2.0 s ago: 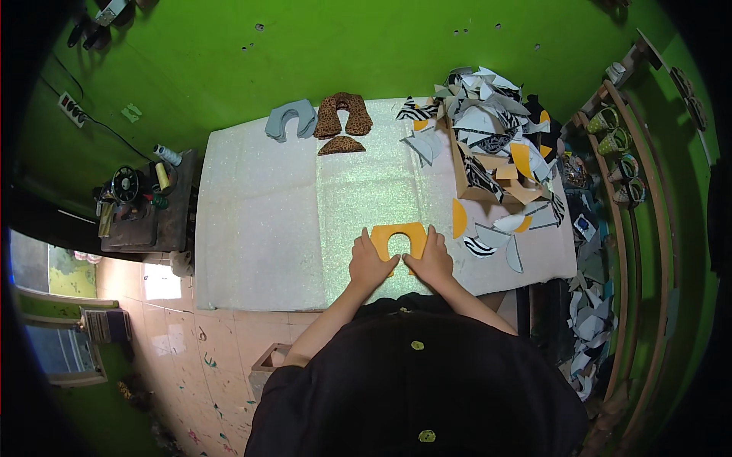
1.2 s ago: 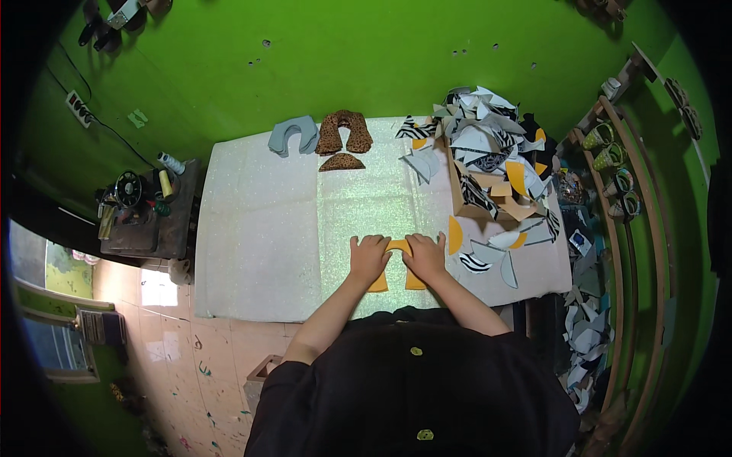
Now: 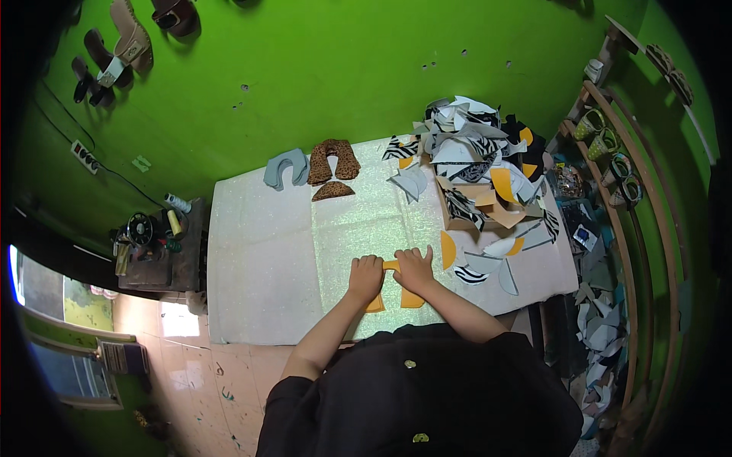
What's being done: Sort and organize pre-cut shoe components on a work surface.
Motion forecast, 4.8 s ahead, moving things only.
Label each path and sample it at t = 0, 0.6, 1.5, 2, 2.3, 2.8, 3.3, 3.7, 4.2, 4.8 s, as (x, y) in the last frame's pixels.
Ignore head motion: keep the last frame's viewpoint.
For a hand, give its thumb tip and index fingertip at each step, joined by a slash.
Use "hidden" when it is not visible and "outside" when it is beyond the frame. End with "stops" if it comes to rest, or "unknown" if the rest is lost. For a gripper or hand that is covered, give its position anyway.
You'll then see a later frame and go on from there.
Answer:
yellow U-shaped shoe upper: (508, 218) (525, 189) (385, 250) (383, 261) (386, 265) (387, 265) (373, 272) stops
yellow U-shaped shoe upper: hidden hidden (474, 192) (474, 192) (474, 192) (474, 192) (485, 202) (487, 200) (399, 247) (367, 250)
grey half-moon piece: hidden hidden hidden hidden hidden hidden hidden (462, 211) (390, 312) (390, 312)
zebra-print half-moon piece: hidden hidden hidden hidden hidden hidden (462, 208) (458, 198) (432, 244) (432, 244)
left hand: (384, 273)/(381, 266) (393, 268)/(389, 245) (364, 263)/(363, 262) (365, 281)/(360, 279) (367, 283)/(361, 281) (380, 292)/(381, 273) (383, 279)/(381, 261) (382, 267)/(371, 245) (377, 253)/(378, 247) (337, 260)/(337, 259)
right hand: (396, 274)/(400, 258) (529, 210)/(538, 197) (423, 250)/(424, 247) (408, 266)/(412, 267) (409, 271)/(414, 272) (408, 281)/(406, 271) (498, 219)/(496, 203) (493, 204)/(490, 192) (412, 259)/(411, 238) (391, 276)/(390, 267)

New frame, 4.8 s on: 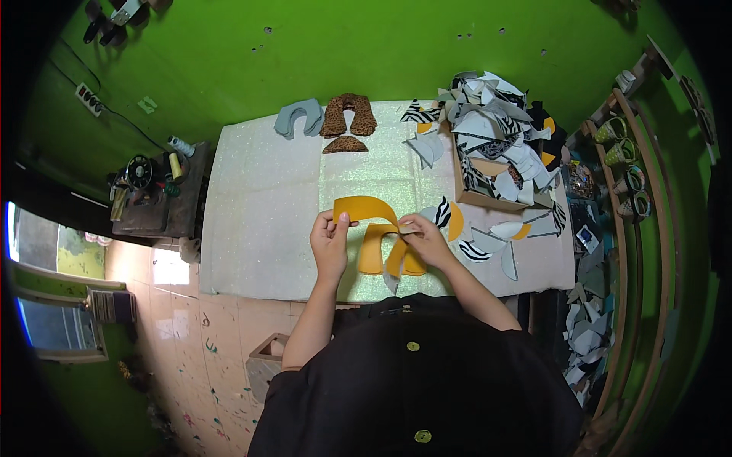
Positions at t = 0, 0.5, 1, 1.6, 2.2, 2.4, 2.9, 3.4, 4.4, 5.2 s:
yellow U-shaped shoe upper: (375, 209) (379, 256) (352, 262) (381, 242) (395, 234) (396, 234) (396, 233) (400, 233) (394, 228) (394, 229)
grey half-moon piece: (391, 278) (391, 278) (393, 276) (426, 224) (429, 223) (427, 229) hidden hidden hidden hidden
zebra-print half-moon piece: (441, 213) (441, 213) (441, 213) (433, 221) (450, 205) (452, 207) (480, 214) stops
left hand: (344, 215)/(344, 214) (363, 264)/(361, 254) (335, 270)/(334, 266) (368, 246)/(370, 245) (385, 241)/(383, 240) (386, 240)/(383, 239) (384, 240)/(383, 239) (391, 240)/(391, 237) (388, 240)/(385, 218) (388, 235)/(389, 223)
right hand: (396, 240)/(396, 230) (382, 260)/(374, 250) (399, 266)/(398, 258) (439, 233)/(428, 208) (447, 234)/(438, 216) (434, 236)/(425, 223) (477, 236)/(474, 233) (412, 246)/(411, 234) (397, 245)/(400, 220) (402, 238)/(399, 224)

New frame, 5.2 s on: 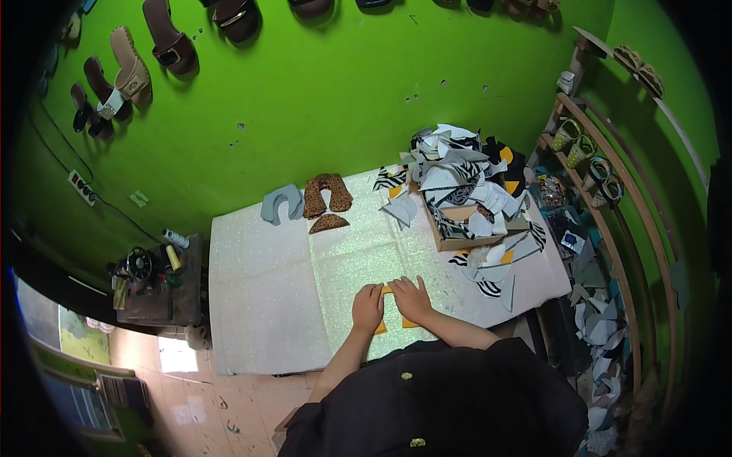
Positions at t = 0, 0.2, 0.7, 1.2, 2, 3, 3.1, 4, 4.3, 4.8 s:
grey U-shaped shoe upper: hidden hidden hidden hidden hidden (452, 221) (454, 215) (456, 227) (424, 225) (323, 236)
left hand: (383, 296)/(382, 286) (384, 297)/(381, 283) (426, 263)/(426, 256) (448, 261)/(449, 244) (436, 268)/(438, 249) (445, 221)/(441, 222) (445, 210)/(442, 213) (447, 223)/(438, 223) (404, 238)/(397, 241) (308, 248)/(298, 238)
right hand: (397, 296)/(391, 284) (396, 297)/(393, 281) (461, 240)/(466, 226) (469, 221)/(474, 206) (469, 219)/(469, 212) (472, 211)/(475, 202) (472, 211)/(475, 200) (449, 249)/(450, 225) (443, 240)/(438, 244) (357, 243)/(355, 242)

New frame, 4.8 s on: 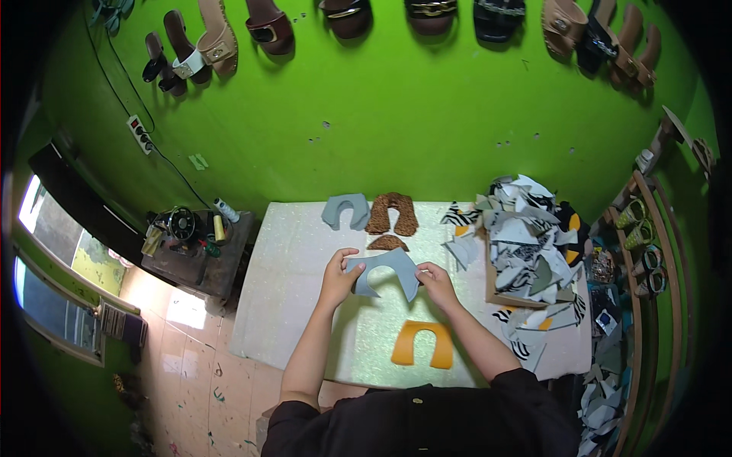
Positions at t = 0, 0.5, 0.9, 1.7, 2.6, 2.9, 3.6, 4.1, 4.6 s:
grey U-shaped shoe upper: (385, 260) (342, 225) (350, 202) stops
grey U-shaped shoe upper: hidden hidden hidden hidden hidden hidden (528, 280) (548, 256) (547, 237)
left hand: (366, 267)/(359, 253) (330, 230)/(322, 218) (342, 209)/(332, 199) (347, 265)/(344, 255) (510, 294)/(517, 292) (505, 280)/(509, 276) (501, 279)/(507, 264) (506, 292)/(512, 279) (520, 302)/(519, 264)
right hand: (414, 274)/(412, 271) (368, 239)/(367, 240) (370, 217)/(372, 218) (360, 250)/(364, 237) (521, 295)/(518, 290) (521, 293)/(519, 283) (529, 281)/(531, 281) (561, 250)/(564, 250) (570, 240)/(571, 230)

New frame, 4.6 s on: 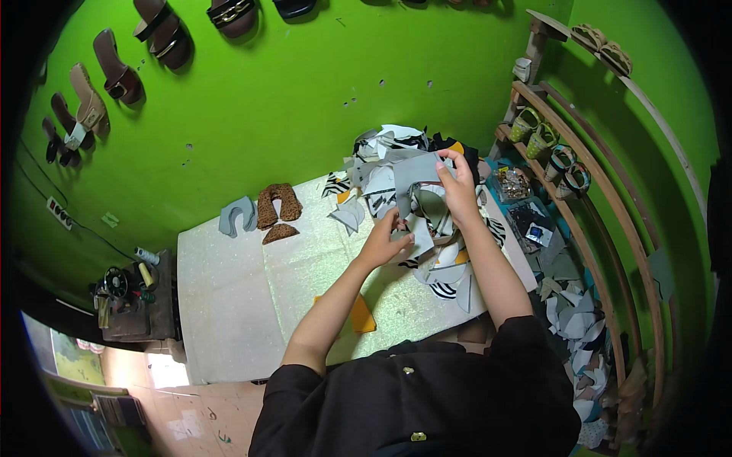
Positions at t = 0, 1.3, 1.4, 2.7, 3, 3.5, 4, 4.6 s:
grey U-shaped shoe upper: (415, 171) (322, 255) (320, 256) (243, 218) (247, 209) (246, 207) (239, 206) (246, 206)
left hand: (416, 243)/(402, 207) (313, 260)/(311, 259) (311, 261)/(309, 259) (229, 230)/(228, 231) (233, 219)/(232, 222) (233, 218)/(228, 218) (233, 213)/(235, 217) (245, 221)/(232, 215)
right hand: (437, 165)/(437, 155) (419, 258)/(420, 239) (419, 254)/(420, 239) (260, 213)/(266, 214) (262, 204)/(269, 205) (260, 204)/(264, 195) (248, 212)/(251, 211) (258, 210)/(267, 201)

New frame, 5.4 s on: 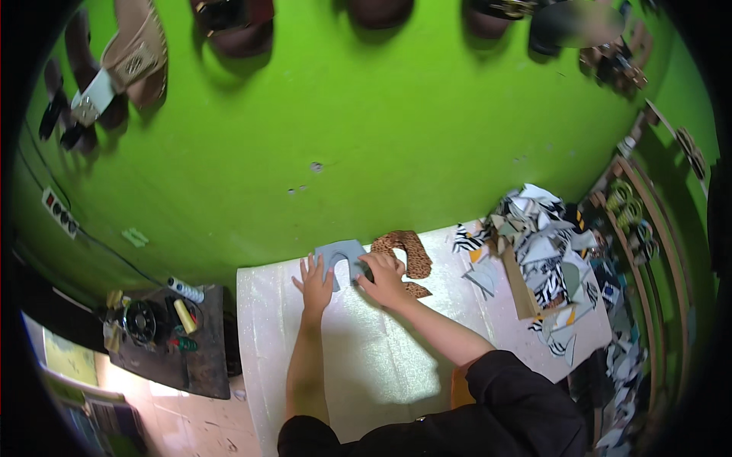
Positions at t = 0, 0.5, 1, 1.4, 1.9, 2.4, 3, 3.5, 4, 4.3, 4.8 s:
left hand: (334, 273)/(323, 259) (397, 348)/(396, 338) (475, 348)/(472, 339) (524, 333)/(527, 311) (523, 339)/(528, 319) (529, 328)/(533, 305) (556, 311)/(560, 292) (567, 290)/(574, 273) (548, 301)/(550, 292) (544, 300)/(542, 287) (537, 285)/(537, 277)
right hand: (360, 279)/(362, 261) (524, 313)/(533, 300) (570, 308)/(576, 299) (553, 299)/(551, 284) (550, 269)/(544, 266) (581, 279)/(582, 268) (547, 330)/(542, 321) (556, 312)/(557, 301) (553, 318)/(550, 311) (554, 319)/(551, 315) (550, 315)/(557, 294)

